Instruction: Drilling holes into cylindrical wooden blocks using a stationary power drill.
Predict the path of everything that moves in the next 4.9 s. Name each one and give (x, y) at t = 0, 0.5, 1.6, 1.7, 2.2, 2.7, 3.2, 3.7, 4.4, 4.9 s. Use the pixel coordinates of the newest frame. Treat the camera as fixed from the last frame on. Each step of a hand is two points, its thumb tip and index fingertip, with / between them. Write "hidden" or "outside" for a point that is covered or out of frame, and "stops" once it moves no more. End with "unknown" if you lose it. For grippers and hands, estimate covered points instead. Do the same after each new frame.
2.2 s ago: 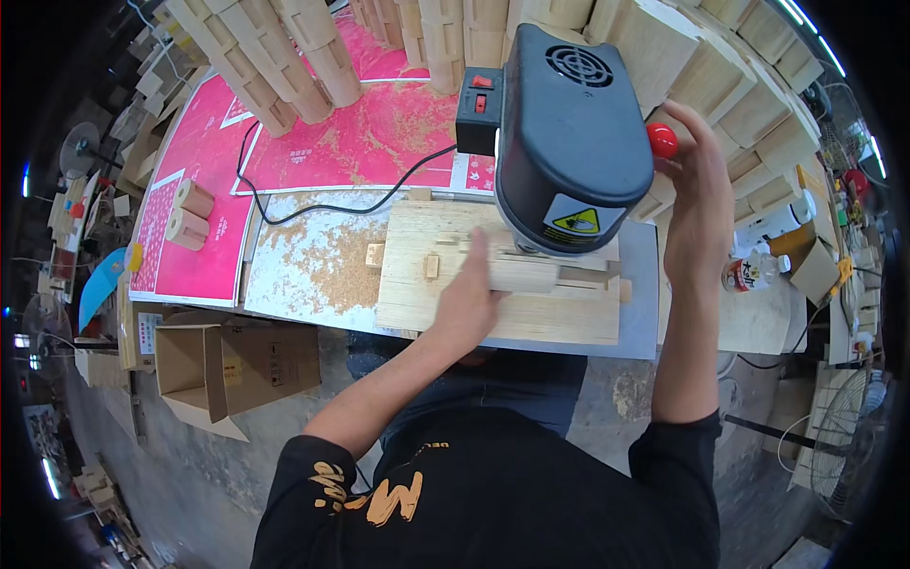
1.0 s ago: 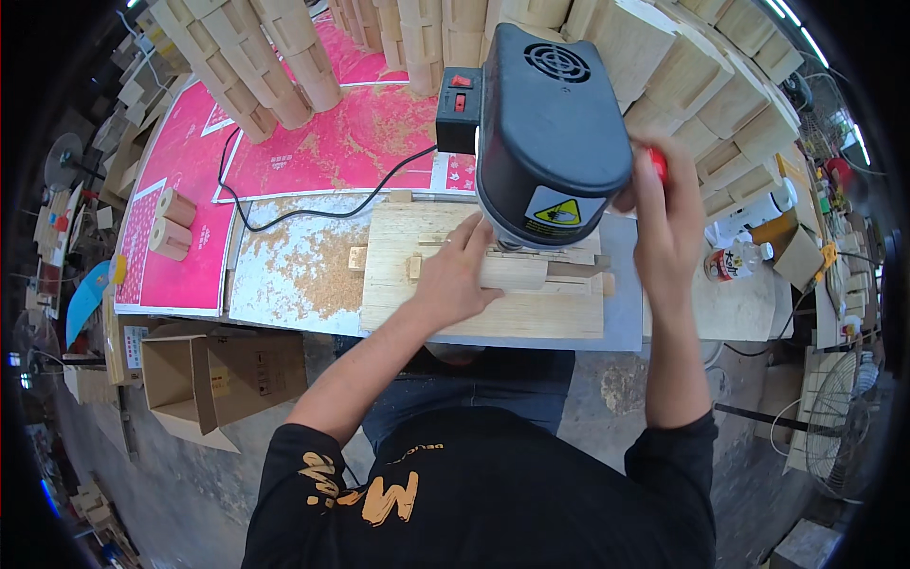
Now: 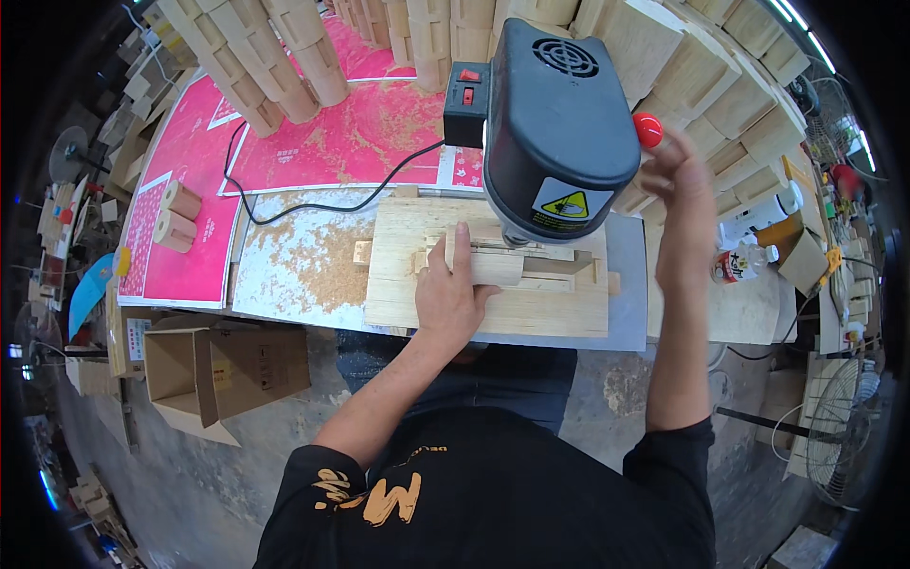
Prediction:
cylindrical wooden block: (491, 267) (495, 266) (429, 298) (411, 295) (244, 274) (173, 237) (167, 226) stops
tall stack of wooden blocks: (270, 60) (270, 60) (270, 60) (270, 60) (270, 60) (270, 60) (270, 60) (177, 38) (193, 38) (261, 17)
left hand: (493, 289)/(459, 225) (497, 288)/(462, 225) (413, 332)/(412, 267) (396, 328)/(395, 265) (248, 303)/(237, 272) (195, 238)/(164, 235) (355, 114)/(326, 103) (301, 78)/(258, 89) (328, 99)/(290, 106) (375, 128)/(345, 121)
right hand: (685, 154)/(651, 129) (648, 113)/(624, 92) (569, 303)/(570, 280) (578, 304)/(578, 280) (575, 307)/(582, 272) (374, 274)/(367, 238) outside unknown

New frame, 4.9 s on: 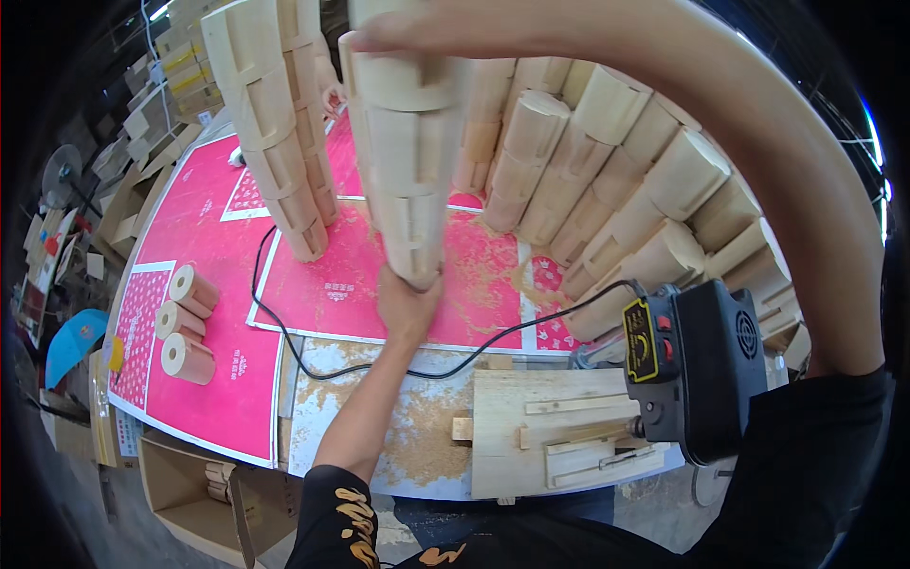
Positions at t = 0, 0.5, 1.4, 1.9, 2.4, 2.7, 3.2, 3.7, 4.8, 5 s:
tall stack of wooden blocks: (409, 149) (603, 146) (541, 198) (541, 198) (541, 198) (541, 198) hidden hidden hidden hidden
short stack of wooden blocks: (355, 128) (355, 128) (423, 140) (531, 164) stops
tall stack of wooden blocks: (264, 135) (264, 135) (264, 135) (264, 135) (265, 133) (299, 157) (624, 182) (638, 211) stops
tall stack of wooden blocks: (311, 114) (311, 114) (311, 114) (311, 114) (311, 114) (311, 114) (311, 114) (311, 114) (483, 140) (570, 151)
left hand: (436, 275)/(398, 261) (553, 270)/(527, 233) (450, 243)/(414, 216) (456, 249)/(404, 210) (324, 232)/(278, 223) (370, 266)/(326, 252) (556, 310)/(531, 263) (403, 237)/(337, 216) (478, 275)/(441, 242) (524, 284)/(491, 238)
right hand: (378, 27)/outside (652, 79)/(652, 21) (450, 92)/(429, 34) (536, 82)/(504, 15) (240, 37)/(247, 6) (304, 17)/outside (706, 99)/(716, 65) (619, 36)/outside (553, 20)/outside (658, 64)/(635, 8)

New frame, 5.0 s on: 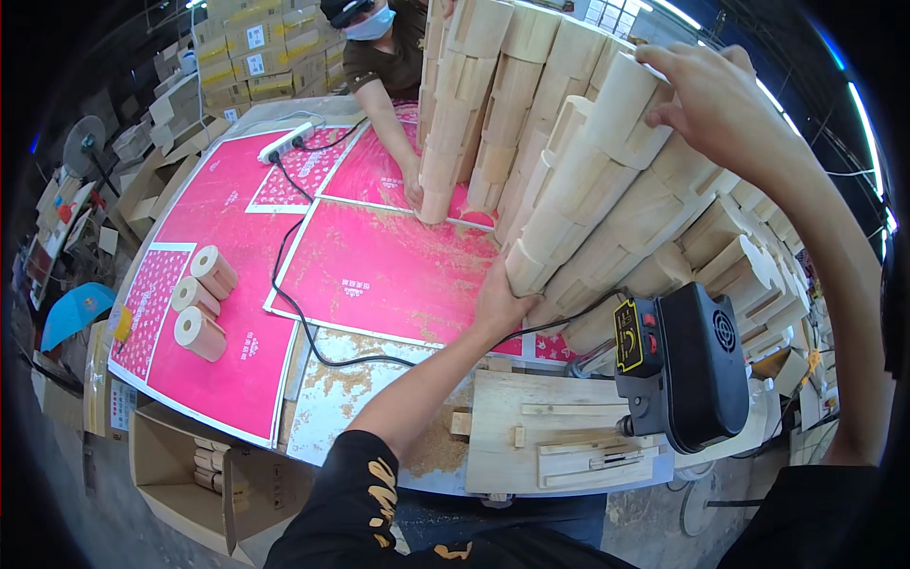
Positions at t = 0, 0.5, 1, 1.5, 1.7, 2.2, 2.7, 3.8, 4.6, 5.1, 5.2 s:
drill feed lever with red knob: hidden hidden hidden hidden hidden (746, 371) (746, 371) (746, 371) (677, 463) (738, 381) (727, 432)
tall stack of wooden blocks: (586, 174) (579, 287) stops
tall stack of wooden blocks: (458, 111) (466, 105) (468, 101) (526, 141) (540, 143) (537, 277) stops
cylindrical wooden block: hidden hidden hidden hidden hidden (566, 60) (554, 528) (589, 434) (577, 430) (594, 432) (593, 434)
left hand: (537, 295)/(511, 250) (470, 230)/(433, 187) (468, 200)/(431, 173) (501, 270)/(477, 237) (495, 277)/(479, 237) (497, 246)/(417, 151) (547, 555)/(531, 501) (582, 448)/(557, 400) (569, 453)/(554, 402) (582, 451)/(564, 399) (585, 452)/(565, 399)
right hand: (660, 103)/(645, 56) (563, 40)/outside (502, 19)/(528, 0) (567, 60)/(588, 34) (567, 61)/(599, 42) (574, 101)/(571, 48) (615, 560)/(648, 499) (627, 429)/(638, 405) (664, 460)/(659, 442) (742, 359)/(714, 373) (722, 413)/(702, 416)

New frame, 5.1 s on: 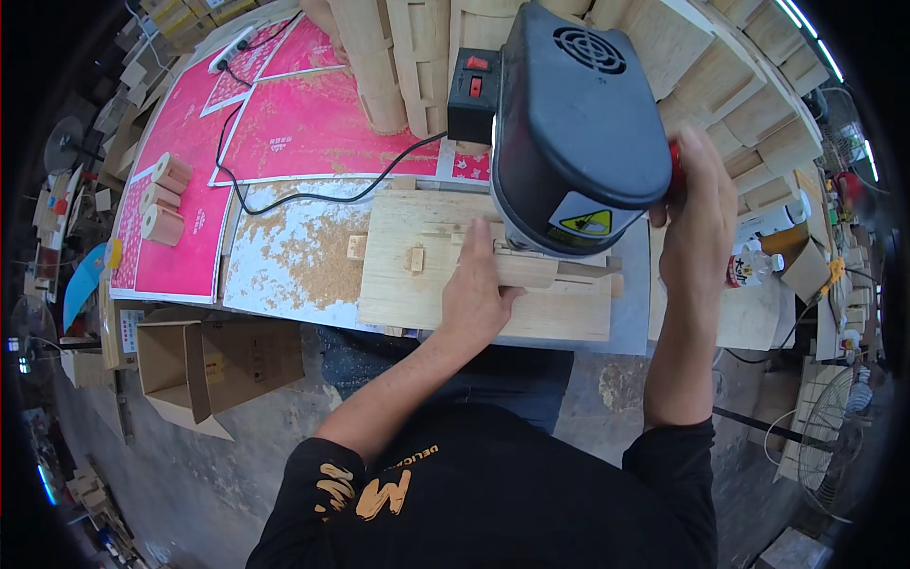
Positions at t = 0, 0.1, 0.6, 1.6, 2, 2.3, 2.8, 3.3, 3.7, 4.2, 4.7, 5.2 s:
drill feed lever with red knob: (674, 161) (661, 251) (678, 146) (682, 137) (682, 137) (682, 137) (622, 309) (670, 156) (598, 290) (679, 136) stops
cylindrical wooden block: (523, 266) (521, 268) (516, 266) (451, 260) (498, 255) (497, 255) (493, 256) (520, 263) (525, 261) (450, 303) (443, 271) (495, 267)
left hand: (514, 292)/(473, 218) (519, 294)/(476, 219) (508, 294)/(483, 220) (418, 290)/(431, 245) (489, 302)/(458, 236) (493, 292)/(444, 225) (490, 290)/(440, 225) (508, 291)/(464, 227) (515, 287)/(476, 211) (431, 340)/(430, 274) (418, 300)/(432, 261) (477, 302)/(456, 237)
right hand: (695, 147)/(653, 171) (669, 232)/(638, 235) (686, 166)/(654, 133) (595, 288)/(598, 265) (578, 275)/(589, 247) (582, 274)/(595, 240) (616, 295)/(606, 288) (681, 161)/(645, 156) (578, 291)/(576, 283) (567, 306)/(566, 282) (582, 281)/(586, 258) (573, 275)/(579, 248)

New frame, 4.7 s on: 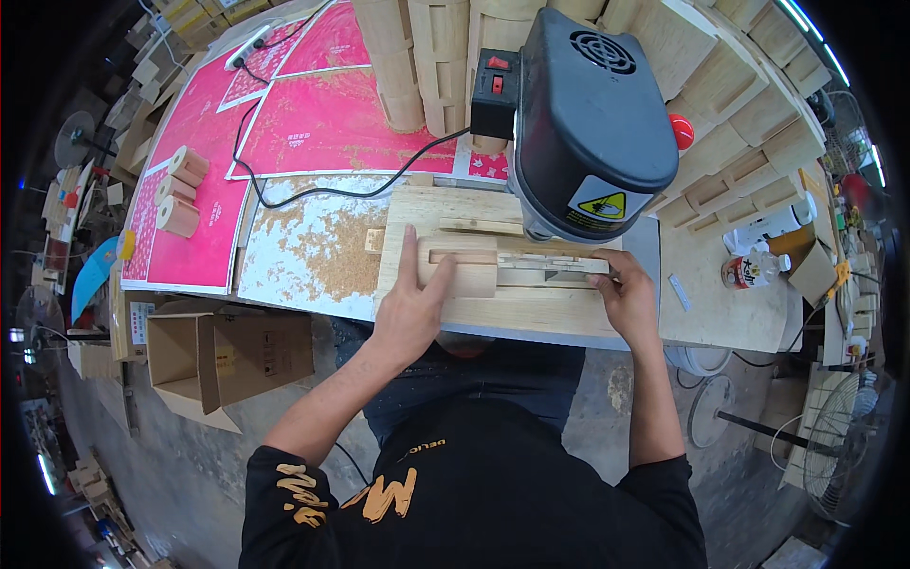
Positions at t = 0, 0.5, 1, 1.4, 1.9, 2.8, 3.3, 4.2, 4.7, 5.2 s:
drill feed lever with red knob: (680, 132) (680, 132) (680, 132) (618, 293) (663, 187) (683, 131) stops
cylindrical wooden block: (458, 266) (508, 263) (506, 251) (507, 252) (530, 259) (408, 251) (192, 220) stops
cylindrical wooden block: hidden hidden hidden hidden hidden outside outside (447, 270) (506, 273) (507, 249)
left hand: (432, 295)/(447, 256) (490, 297)/(470, 232) (510, 286)/(455, 217) (509, 285)/(457, 216) (531, 285)/(484, 220) (410, 285)/(390, 225) (240, 131)/(208, 120) (426, 295)/(459, 240) (490, 304)/(467, 234) (506, 284)/(460, 218)
right hand: (592, 278)/(596, 255) (583, 272)/(590, 246) (644, 219)/(640, 183) (600, 294)/(600, 286) (671, 184)/(650, 181) (617, 286)/(614, 262) (604, 280)/(608, 257) (590, 282)/(588, 260) (588, 283)/(588, 260) (596, 268)/(601, 245)

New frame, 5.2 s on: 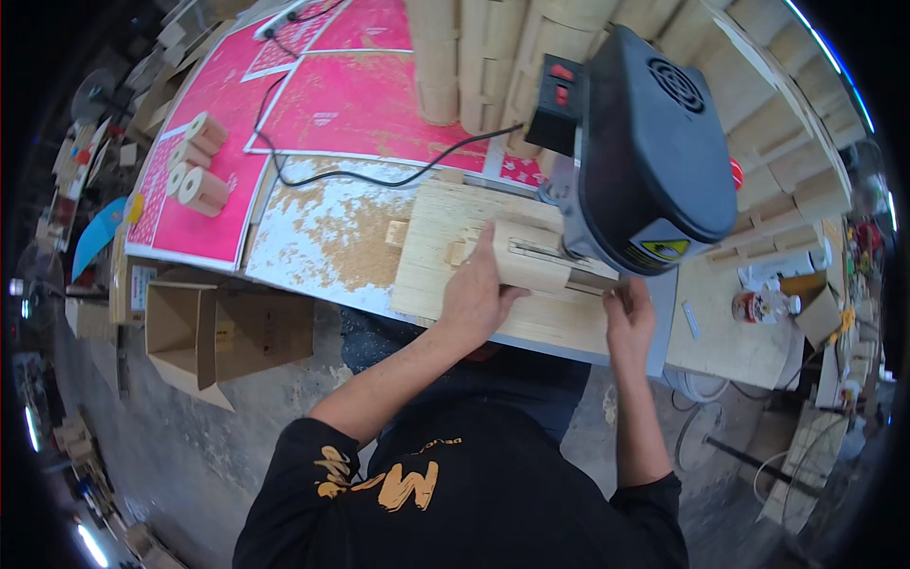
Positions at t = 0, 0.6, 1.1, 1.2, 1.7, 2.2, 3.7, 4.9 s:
drill feed lever with red knob: (735, 175) (632, 311) (666, 320) (634, 310) (722, 177) (722, 177) (636, 325) (715, 226)
cylindrical wooden block: (530, 259) (526, 259) (554, 268) (559, 267) (534, 288) (413, 294) (534, 266) (553, 262)
left hand: (524, 293)/(487, 222) (520, 292)/(479, 225) (547, 293)/(511, 227) (549, 294)/(515, 227) (523, 318)/(516, 257) (403, 332)/(399, 266) (521, 290)/(493, 216) (543, 291)/(527, 213)
right hand: (614, 287)/(622, 264) (611, 308)/(610, 297) (640, 300)/(643, 297) (607, 301)/(616, 301) (616, 268)/(631, 230) (611, 315)/(613, 293) (625, 317)/(622, 313) (695, 237)/(689, 211)

